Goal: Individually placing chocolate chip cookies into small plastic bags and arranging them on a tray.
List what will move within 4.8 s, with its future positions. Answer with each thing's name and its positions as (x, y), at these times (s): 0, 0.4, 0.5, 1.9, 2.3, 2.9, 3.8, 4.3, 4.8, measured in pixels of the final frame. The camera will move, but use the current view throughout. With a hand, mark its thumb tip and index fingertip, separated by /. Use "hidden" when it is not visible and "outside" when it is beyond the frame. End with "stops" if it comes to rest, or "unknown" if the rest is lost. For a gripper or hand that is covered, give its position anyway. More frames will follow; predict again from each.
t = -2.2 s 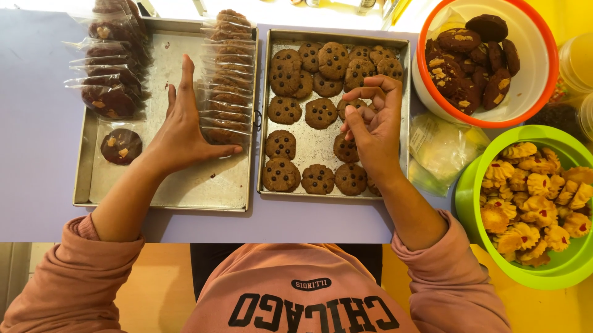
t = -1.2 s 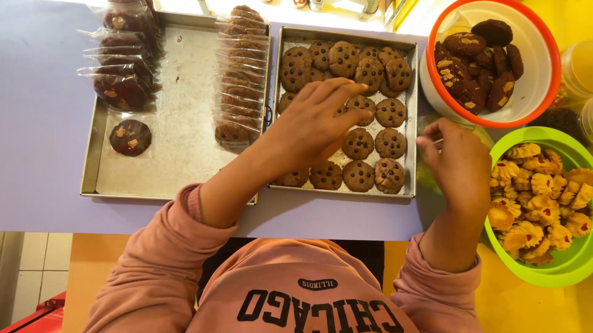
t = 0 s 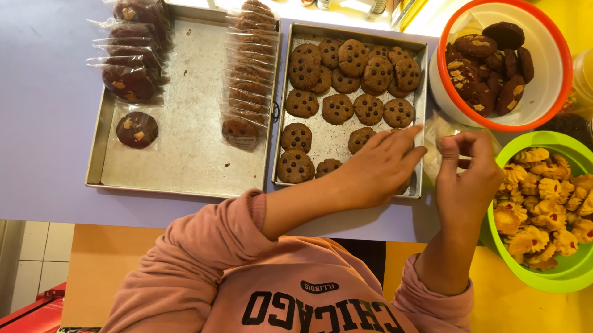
small clear plastic bag with label: hidden (446, 145) (451, 144) (338, 101) (338, 112) (338, 113) (331, 65) stops
stack of clear plastic bags: (443, 141) (444, 153) (443, 152) (453, 153) stops
left hand: (393, 172)/(422, 148) (430, 187)/(446, 161) (437, 193)/(444, 161) (352, 87)/(353, 77) (350, 83)/(361, 78) (347, 80)/(362, 77) (310, 53)/(325, 57) (312, 54)/(327, 56) (309, 49)/(328, 54)
right hand: (447, 133)/(454, 143) (470, 139)/(465, 153) (474, 139)/(470, 152) (349, 105)/(360, 87) (348, 99)/(354, 89) (341, 107)/(342, 104) (294, 171)/(302, 145) (296, 167)/(301, 149) (310, 156)/(294, 156)

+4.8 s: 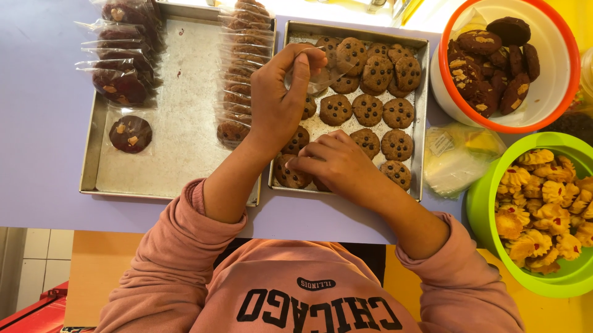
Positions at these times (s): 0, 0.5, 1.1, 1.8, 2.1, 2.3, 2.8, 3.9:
chocolate chip cookie: (292, 171) (298, 171) (360, 95) (341, 111) (331, 122) (328, 119) (337, 99) (365, 99)
small clear plastic bag with label: (326, 72) (329, 80) (335, 113) (337, 119) (333, 118) (330, 114) (339, 89) (370, 92)
left hand: (303, 54)/(323, 58) (311, 58)/(329, 63) (329, 81)/(350, 85) (336, 89)/(359, 97) (336, 90)/(360, 98) (332, 79)/(356, 86) (319, 63)/(338, 50) (349, 92)/(358, 79)
right hand: (307, 160)/(291, 161) (308, 157)/(305, 153) (375, 96)/(378, 88) (348, 108)/(351, 103) (345, 111)/(343, 109) (343, 112)/(348, 99) (336, 116)/(349, 95) (381, 101)/(376, 90)

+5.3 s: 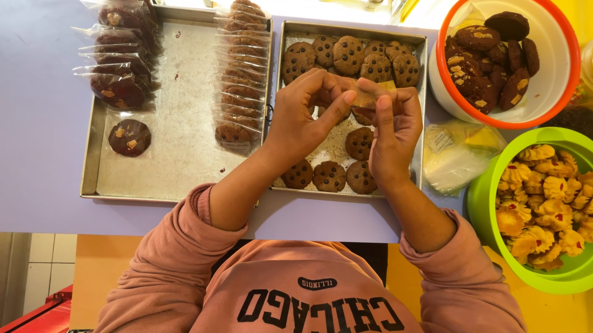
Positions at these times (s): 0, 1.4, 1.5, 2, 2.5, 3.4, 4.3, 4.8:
left hand: (352, 91)/(338, 103) (345, 93)/(340, 103) (347, 95)/(342, 105) (348, 100)/(335, 111) (338, 93)/(335, 105) (340, 93)/(330, 108) (354, 105)/(368, 87) (350, 104)/(368, 85)
right hand: (386, 96)/(384, 102) (378, 104)/(378, 124) (379, 104)/(379, 124) (379, 104)/(373, 124) (379, 102)/(377, 124) (383, 102)/(377, 125) (389, 100)/(387, 124) (404, 100)/(413, 103)

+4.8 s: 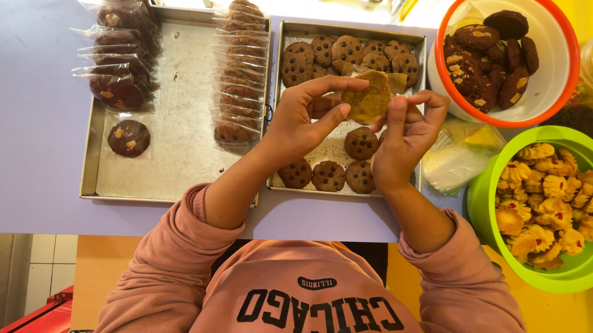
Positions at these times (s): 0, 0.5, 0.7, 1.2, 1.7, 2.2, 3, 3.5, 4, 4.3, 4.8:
chocolate chip cookie: (369, 96) (375, 99) (377, 98) (380, 100) (381, 99) (356, 110) (350, 111) (353, 99) (367, 88) (367, 87) (353, 97)
small clear plastic bag with label: (372, 93) (375, 95) (376, 94) (378, 95) (379, 96) (356, 108) (349, 109) (352, 98) (367, 90) (365, 90) (352, 101)
left hand: (348, 103)/(366, 84) (354, 103)/(345, 81) (354, 102)/(348, 94) (357, 104)/(347, 103) (351, 103)/(335, 101) (356, 100)/(351, 88) (338, 79)/(342, 77) (342, 76)/(349, 108) (354, 103)/(357, 94) (344, 88)/(358, 84) (343, 80)/(350, 80)
right hand: (403, 99)/(412, 102) (381, 102)/(396, 97) (384, 101)/(397, 95) (387, 101)/(400, 95) (390, 99)/(402, 96) (361, 109)/(376, 101) (358, 111)/(373, 103) (354, 110)/(364, 111) (383, 100)/(392, 77) (386, 97)/(387, 83) (374, 97)/(376, 89)

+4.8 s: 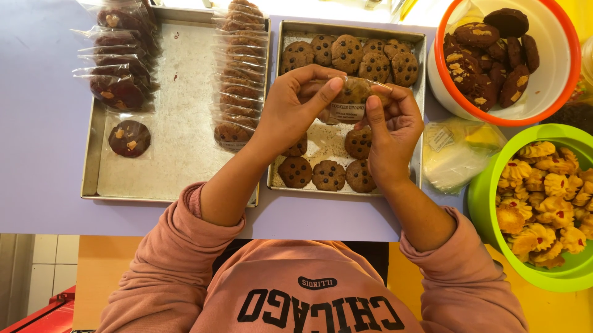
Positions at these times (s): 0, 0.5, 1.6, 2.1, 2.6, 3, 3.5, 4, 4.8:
chocolate chip cookie: (352, 96) (346, 108) (232, 142) (234, 145) (234, 137) stops
small clear plastic bag with label: (351, 100) (345, 110) (232, 145) (234, 147) (234, 139) stops
stack of clear plastic bags: (452, 154) (452, 154) (452, 154) (452, 154) (452, 154) (452, 154) (452, 154) (439, 153) (417, 160)
left hand: (343, 80)/(349, 79) (338, 81)/(339, 98) (213, 131)/(217, 138) (241, 157)/(199, 121) (240, 153)/(201, 107) (243, 159)/(202, 104) (280, 148)/(267, 97) (375, 145)/(385, 121) (407, 173)/(423, 133)
right hand: (374, 96)/(376, 88) (379, 95)/(377, 102) (385, 92)/(378, 106) (379, 93)/(374, 107) (375, 94)/(370, 108) (386, 94)/(391, 101) (446, 155)/(435, 124) (458, 141)/(447, 141) (413, 149)/(410, 145)

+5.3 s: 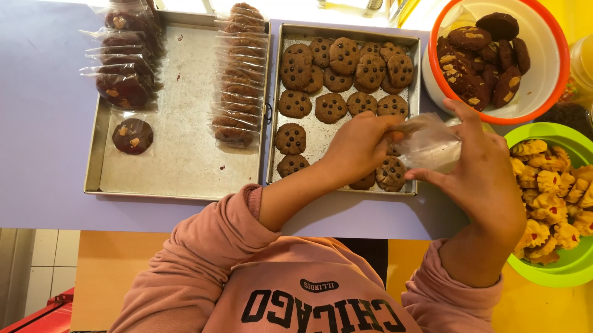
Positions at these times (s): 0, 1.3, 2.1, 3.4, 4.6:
stack of clear plastic bags: (430, 143) (457, 132) (439, 137) (445, 150) (445, 150)
small clear plastic bag with label: hidden (211, 27) (299, 61) (315, 85) (275, 38)
few clear labelled plastic bags: hidden (261, 31) (329, 62) (363, 106) (490, 65)
left hand: (391, 137)/(404, 138) (208, 39)/(222, 50) (304, 84)/(303, 68) (325, 111)/(310, 107) (255, 48)/(273, 53)
right hand: (404, 180)/(444, 101) (469, 148)/(444, 118) (460, 144)/(454, 125) (353, 96)/(359, 98) (501, 81)/(505, 89)

